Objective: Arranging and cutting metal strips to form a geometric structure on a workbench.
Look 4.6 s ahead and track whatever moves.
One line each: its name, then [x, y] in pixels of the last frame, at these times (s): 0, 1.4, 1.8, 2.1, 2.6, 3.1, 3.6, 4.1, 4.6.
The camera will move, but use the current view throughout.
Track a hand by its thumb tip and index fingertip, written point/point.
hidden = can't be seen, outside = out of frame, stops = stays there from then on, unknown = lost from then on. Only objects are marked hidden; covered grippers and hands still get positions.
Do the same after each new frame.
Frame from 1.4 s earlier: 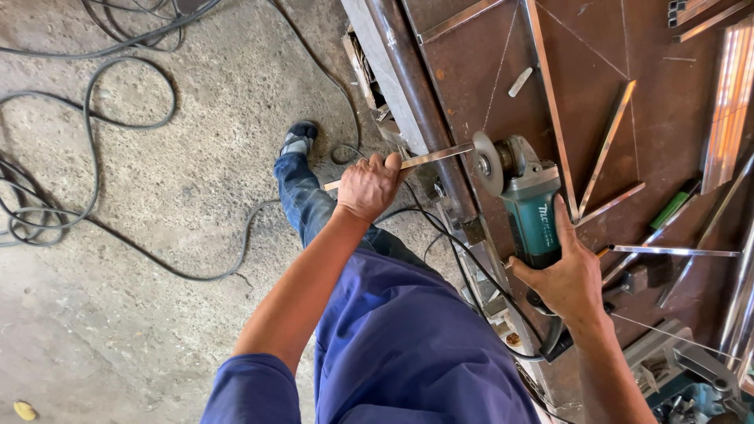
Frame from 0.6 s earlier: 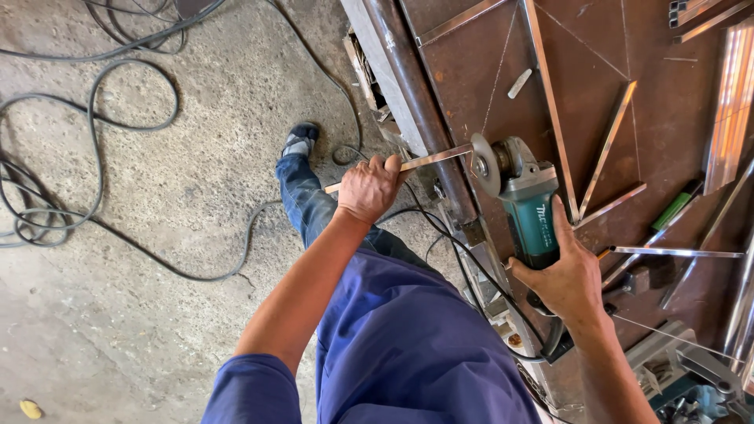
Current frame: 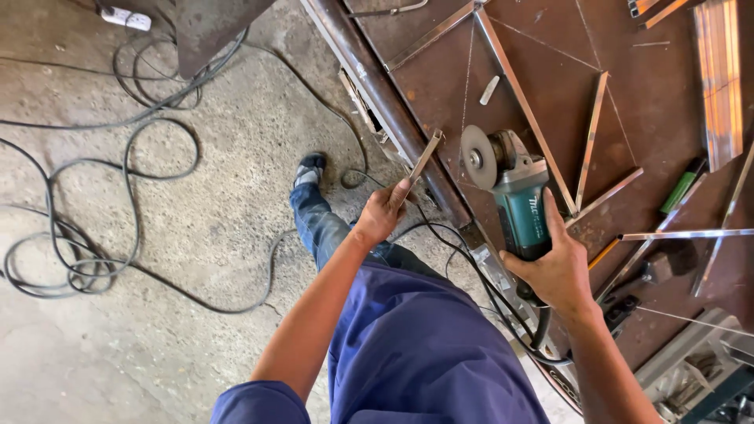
teal angle grinder: [518, 210] [543, 218] [644, 260] [694, 368] outside [646, 356] [625, 307] [687, 320] [687, 320]
square steel tube with angled tip: [418, 172] [442, 147] [382, 160] [365, 161] [425, 141] [467, 123] [554, 56] [586, 29] [591, 41]
mitred square steel tube: [591, 141] [591, 141] [591, 141] [591, 141] [591, 141] [591, 141] [591, 141] [591, 141] [629, 125]
left hand: [409, 182]/[414, 202] [431, 154]/[440, 197] [375, 173]/[366, 194] [362, 181]/[344, 194] [426, 164]/[394, 165] [460, 147]/[440, 132] [521, 77]/[524, 56] [567, 52]/[554, 37] [609, 64]/[588, 45]
right hand: [502, 260]/[547, 190] [512, 260]/[564, 199] [543, 271]/[576, 227] [578, 353]/[573, 329] [598, 404]/[582, 377] [537, 321]/[549, 315] [548, 304]/[561, 300] [569, 223]/[594, 229] [621, 141]/[622, 142]

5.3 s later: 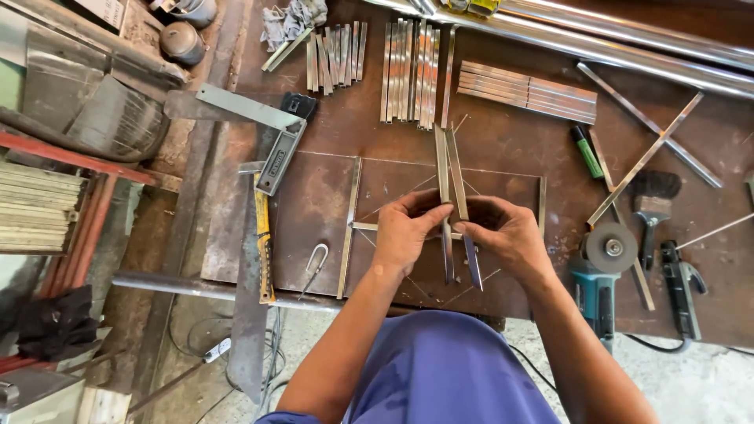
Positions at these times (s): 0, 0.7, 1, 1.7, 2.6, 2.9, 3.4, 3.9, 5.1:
square steel tube with angled tip: [445, 203] [440, 214] [425, 209] [407, 198] [390, 191] [406, 191] [415, 200] [411, 208] [407, 194]
mitred square steel tube: [463, 206] [441, 206] [444, 222] [441, 183] [474, 166] [460, 168] [428, 197] [421, 205] [418, 190]
left hand: [456, 210]/[443, 193] [450, 212]/[439, 203] [426, 193]/[421, 188] [407, 196]/[394, 179] [371, 178]/[372, 164] [397, 183]/[391, 169] [423, 205]/[416, 188] [413, 214]/[410, 198] [382, 170]/[379, 171]
right hand: [453, 233]/[461, 204] [467, 196]/[454, 187] [517, 195]/[507, 184] [450, 237]/[453, 225] [477, 216]/[477, 220] [462, 227]/[467, 213] [445, 242]/[447, 223] [445, 250]/[448, 231] [439, 232]/[440, 220]

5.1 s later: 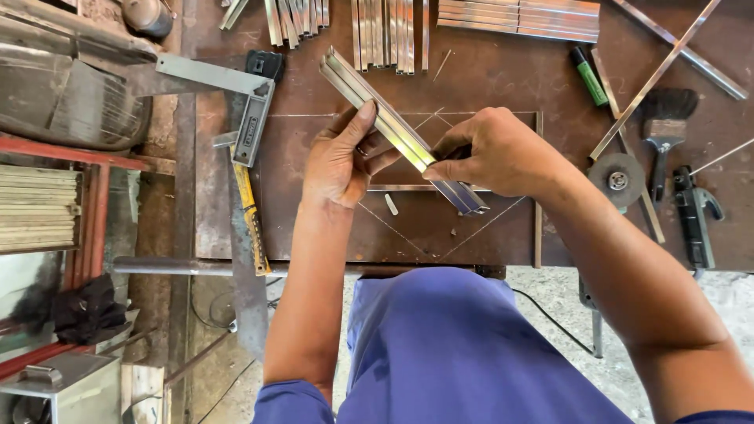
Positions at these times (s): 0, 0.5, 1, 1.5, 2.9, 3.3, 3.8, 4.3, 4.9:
square steel tube with angled tip: [396, 135] [390, 134] [382, 121] [372, 151] [377, 164] [367, 140] [327, 108] [309, 93] [309, 93]
mitred square steel tube: [408, 130] [405, 127] [416, 115] [427, 134] [416, 160] [431, 140] [492, 163] [481, 156] [470, 144]
left hand: [365, 110]/[362, 112] [373, 109]/[367, 112] [418, 143]/[403, 122] [424, 163]/[412, 138] [391, 125]/[384, 133] [399, 150]/[388, 152] [337, 127]/[324, 123] [359, 80]/[354, 84] [407, 147]/[394, 129]
right hand: [435, 176]/[435, 163] [434, 178]/[435, 165] [444, 176]/[447, 148] [423, 184]/[426, 172] [430, 212]/[430, 202] [435, 180]/[442, 170] [488, 190]/[494, 186] [476, 183]/[483, 182] [463, 179]/[471, 174]

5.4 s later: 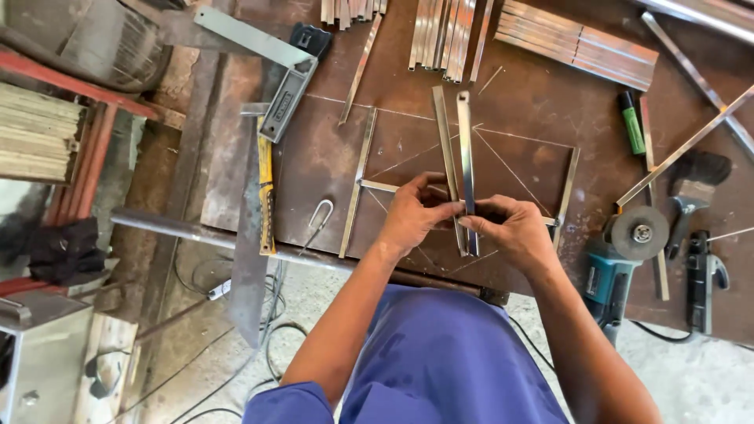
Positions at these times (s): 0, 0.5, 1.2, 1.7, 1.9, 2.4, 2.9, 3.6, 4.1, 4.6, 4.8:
mitred square steel tube: [468, 174] [465, 192] [460, 178] [438, 217] [441, 183] [446, 190] [442, 194] [445, 195] [442, 199] [449, 193] [450, 190]
shiny square steel tube: [449, 171] [452, 192] [451, 177] [438, 212] [441, 180] [448, 187] [443, 191] [448, 192] [445, 195] [451, 190] [450, 188]
green marker pen: [631, 124] [631, 124] [631, 124] [631, 124] [631, 124] [631, 124] [631, 124] [631, 124] [631, 124] [631, 124] [615, 131]
black marker cap: [626, 101] [626, 101] [626, 101] [626, 101] [626, 101] [626, 101] [626, 101] [626, 101] [626, 101] [626, 101] [605, 122]
left hand: [464, 208]/[450, 181] [466, 217]/[463, 208] [472, 184]/[456, 186] [459, 226]/[466, 209] [463, 190]/[459, 197] [450, 186]/[447, 184] [445, 190]/[443, 188] [431, 184]/[432, 185] [425, 186]/[430, 185] [432, 185]/[445, 166] [475, 177]/[476, 159]
right hand: [461, 226]/[468, 211] [458, 248]/[463, 232] [451, 232]/[465, 211] [482, 203]/[480, 201] [488, 197]/[484, 186] [480, 210]/[482, 197] [476, 210]/[477, 200] [458, 196]/[456, 187] [455, 195]/[456, 193] [577, 148]/[593, 146] [584, 156]/[599, 145]

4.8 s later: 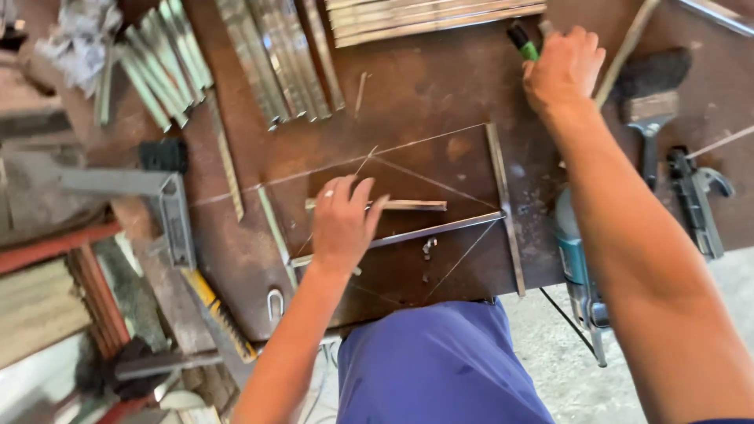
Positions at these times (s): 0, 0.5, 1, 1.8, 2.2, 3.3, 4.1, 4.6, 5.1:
shiny square steel tube: [379, 203] [379, 203] [379, 203] [377, 206] [373, 212] [367, 214] [383, 209] stops
green marker pen: [530, 49] [353, 221] [488, 233] [410, 196] [398, 207] [387, 212] [503, 221] [494, 229] [483, 227]
black marker cap: [517, 34] [351, 193] [340, 184] [329, 174] stops
left hand: [381, 198]/[369, 180] [361, 173]/[365, 189] [355, 159]/[324, 150] [375, 210]/[375, 202] [385, 217]/[381, 208] [389, 222]/[383, 218] [369, 210]/[372, 208] [364, 210]/[368, 209] [364, 210]/[367, 213]
right hand: [533, 61]/[548, 35] [378, 215]/[376, 197] [492, 259]/[496, 226] [421, 225]/[417, 209] [424, 228]/[416, 216] [424, 228]/[413, 218] [488, 236]/[490, 223] [476, 232]/[480, 219] [470, 229]/[473, 216]

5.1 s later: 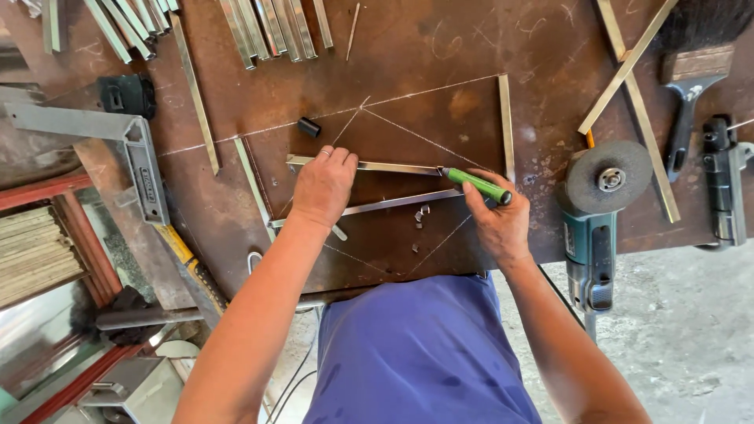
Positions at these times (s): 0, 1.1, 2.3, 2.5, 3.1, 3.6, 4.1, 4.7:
mitred square steel tube: [365, 167] [390, 144] [393, 146] [382, 135] [358, 171] [376, 191] [381, 153] [391, 158]
shiny square steel tube: [365, 164] [382, 140] [382, 141] [372, 129] [343, 96] stops
shiny square steel tube: [323, 24] [323, 24] [323, 24] [323, 24] outside [385, 131] [376, 147] [386, 152]
green marker pen: [477, 185] [307, 98] [313, 76] [408, 36] outside [444, 136] [449, 156] [444, 164]
left hand: [346, 162]/[350, 166] [401, 147]/[413, 157] [395, 148]/[392, 145] [379, 133]/[377, 122] [348, 173]/[347, 164] [370, 190]/[368, 184] [393, 152]/[391, 150] [386, 153]/[384, 151]
right hand: [463, 188]/[468, 174] [302, 115]/[309, 112] [304, 94]/[302, 68] [397, 48]/[390, 21] outside [451, 145]/[442, 120] [456, 168]/[436, 144] [454, 170]/[431, 148]

